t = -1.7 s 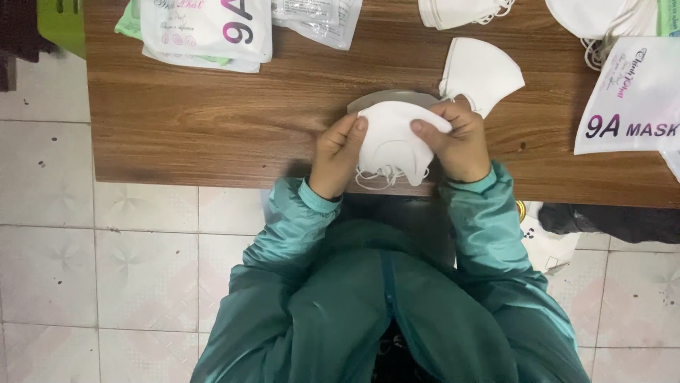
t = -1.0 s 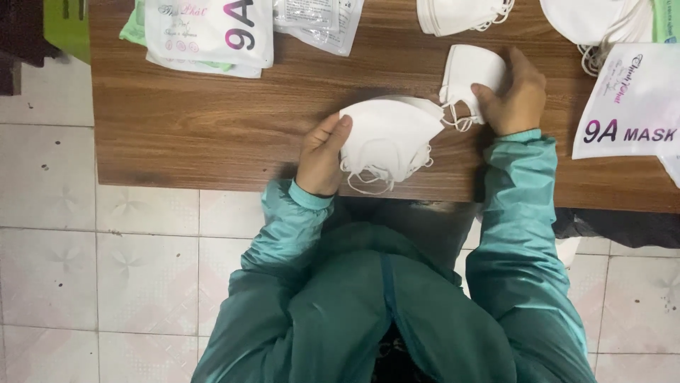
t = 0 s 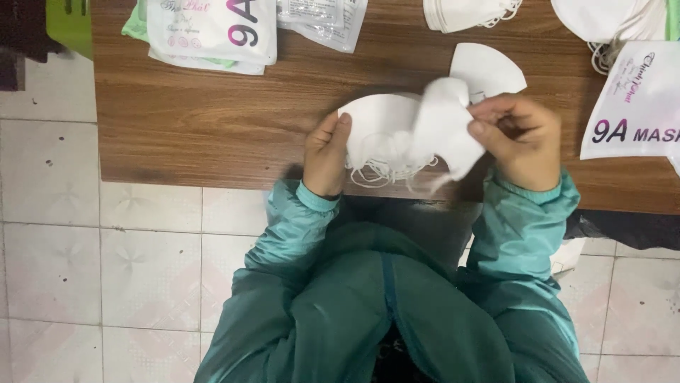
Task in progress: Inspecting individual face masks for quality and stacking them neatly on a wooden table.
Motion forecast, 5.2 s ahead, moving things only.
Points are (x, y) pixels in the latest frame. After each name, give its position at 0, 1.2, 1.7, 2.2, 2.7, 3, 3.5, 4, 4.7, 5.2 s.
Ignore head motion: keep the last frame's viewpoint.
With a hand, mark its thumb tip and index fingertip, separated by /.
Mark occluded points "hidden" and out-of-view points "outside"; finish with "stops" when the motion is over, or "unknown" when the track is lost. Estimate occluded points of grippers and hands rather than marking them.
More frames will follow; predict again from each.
stack of white face masks: (380, 131) (391, 134) (376, 137) (368, 126) (367, 118) (398, 125) (400, 127) (395, 123) (396, 132) (401, 129)
pile of white face masks: hidden hidden hidden (422, 111) (447, 84) (475, 78) stops
white folded face mask: (446, 128) (392, 131) hidden hidden hidden hidden hidden hidden hidden hidden
white folded face mask: (489, 70) (478, 71) (411, 120) (369, 122) hidden hidden hidden hidden hidden hidden
white folded face mask: hidden hidden hidden hidden hidden hidden (487, 71) (491, 84) (397, 130) hidden
white folded face mask: hidden hidden hidden hidden hidden hidden hidden hidden (500, 77) (483, 72)
left hand: (346, 117)/(355, 107) (353, 116)/(358, 107) (355, 112)/(363, 104) (336, 110)/(337, 95) (335, 104)/(340, 88) (369, 114)/(378, 100) (370, 114)/(379, 103) (367, 110)/(375, 98) (373, 111)/(382, 99) (369, 113)/(382, 104)
right hand: (467, 123)/(474, 108) (470, 90)/(475, 79) (419, 139)/(418, 131) (406, 134)/(401, 117) (426, 128)/(425, 106) (480, 85)/(483, 68) (489, 71)/(519, 34) (530, 59)/(533, 60) (410, 106)/(415, 100) (479, 73)/(514, 22)

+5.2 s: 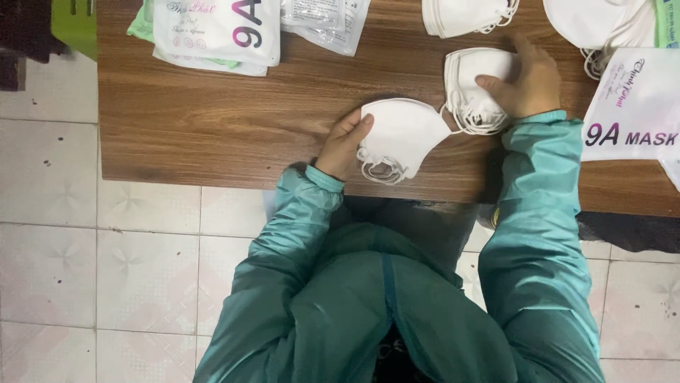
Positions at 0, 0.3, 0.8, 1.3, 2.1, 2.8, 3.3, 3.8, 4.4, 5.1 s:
white folded face mask: (481, 80) (481, 79) (479, 80) (485, 96) (402, 133) hidden hidden hidden hidden hidden
white folded face mask: hidden hidden hidden hidden (500, 88) (482, 83) (494, 90) (407, 136) hidden hidden
white folded face mask: hidden hidden hidden hidden hidden hidden hidden (500, 87) (482, 85) (503, 92)
left hand: (370, 117)/(383, 109) (370, 117)/(382, 108) (370, 118)/(380, 106) (371, 118)/(382, 108) (368, 114)/(378, 105) (373, 122)/(384, 110) (373, 122)/(383, 111) (374, 119)/(383, 108) (378, 128)/(367, 92) (384, 136)/(391, 125)
right hand: (477, 80)/(510, 32) (482, 79)/(513, 48) (485, 75)/(508, 57) (512, 75)/(524, 73) (420, 101)/(422, 96) (477, 84)/(507, 46) (523, 66)/(529, 66) (419, 113)/(424, 102) (476, 89)/(508, 49) (540, 69)/(544, 74)

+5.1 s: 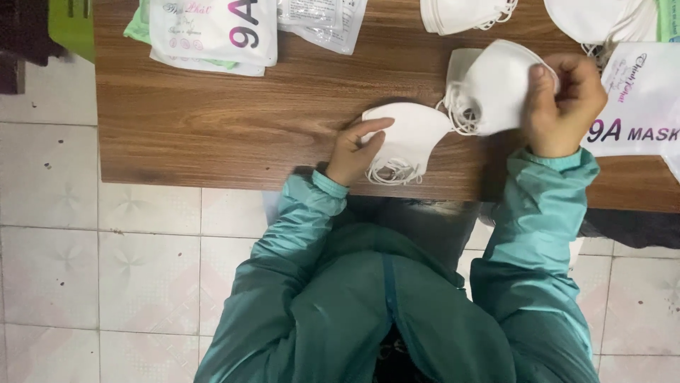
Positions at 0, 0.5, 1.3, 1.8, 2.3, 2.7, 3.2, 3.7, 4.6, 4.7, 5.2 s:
stack of white face masks: (405, 138) (403, 141) (409, 140) (410, 140) (391, 140) (403, 140) (408, 138) (408, 138) (407, 138) (408, 137) (400, 142)
white folded face mask: (503, 87) (409, 138) hidden hidden hidden hidden hidden hidden hidden hidden hidden
white folded face mask: hidden (496, 82) (479, 81) (490, 88) (436, 129) (406, 139) hidden hidden hidden hidden hidden
white folded face mask: hidden hidden hidden hidden (494, 82) (494, 82) (479, 83) (476, 83) (494, 83) (499, 80) (402, 150)
left hand: (383, 134)/(390, 122) (384, 128)/(389, 124) (384, 130)/(391, 125) (384, 130)/(390, 126) (376, 123)/(385, 122) (385, 125)/(390, 120) (383, 128)/(390, 126) (383, 127)/(390, 123) (384, 131)/(387, 115) (383, 131)/(381, 100) (387, 129)/(391, 125)
right hand: (540, 63)/(544, 68) (418, 109)/(421, 100) (480, 85)/(504, 71) (510, 76)/(518, 72) (453, 110)/(461, 102) (419, 122)/(425, 111) (480, 89)/(512, 54) (489, 84)/(511, 67) (536, 66)/(536, 68) (546, 65)/(547, 65) (413, 123)/(416, 113)

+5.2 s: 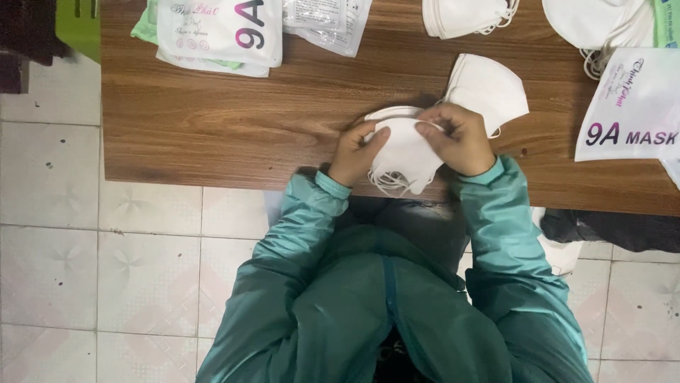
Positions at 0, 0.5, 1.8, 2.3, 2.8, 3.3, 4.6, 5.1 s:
stack of white face masks: (402, 144) (410, 144) (394, 131) (391, 113) (395, 114) (422, 108) (465, 52) (465, 52)
white folded face mask: (491, 89) (478, 89) (461, 114) (399, 122) (338, 93) (345, 108) (387, 140) (386, 132)
left hand: (389, 131)/(393, 127) (387, 132)/(393, 127) (382, 119)/(381, 119) (376, 104)/(388, 107) (297, 86)/(303, 79) (305, 97)/(317, 89) (367, 119)/(378, 119) (357, 116)/(370, 114)
right hand: (415, 126)/(418, 115) (478, 94)/(509, 62) (471, 103)/(481, 100) (403, 128)/(415, 108) (394, 130)/(411, 98) (426, 128)/(444, 88) (402, 131)/(405, 127) (477, 74)/(501, 30)

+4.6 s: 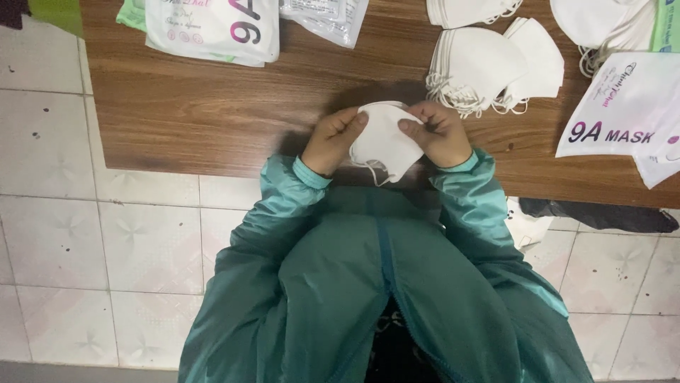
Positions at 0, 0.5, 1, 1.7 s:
white folded face mask: (385, 138) (384, 131) (378, 128) (365, 118)
white folded face mask: (486, 65) (473, 59) (470, 62) (419, 131)
left hand: (366, 115)/(377, 113) (355, 110)/(369, 106) (352, 109)/(366, 107) (346, 103)/(355, 101)
right hand: (399, 124)/(403, 119) (479, 61)/(510, 16) (482, 68)/(500, 41) (436, 108)/(446, 90)

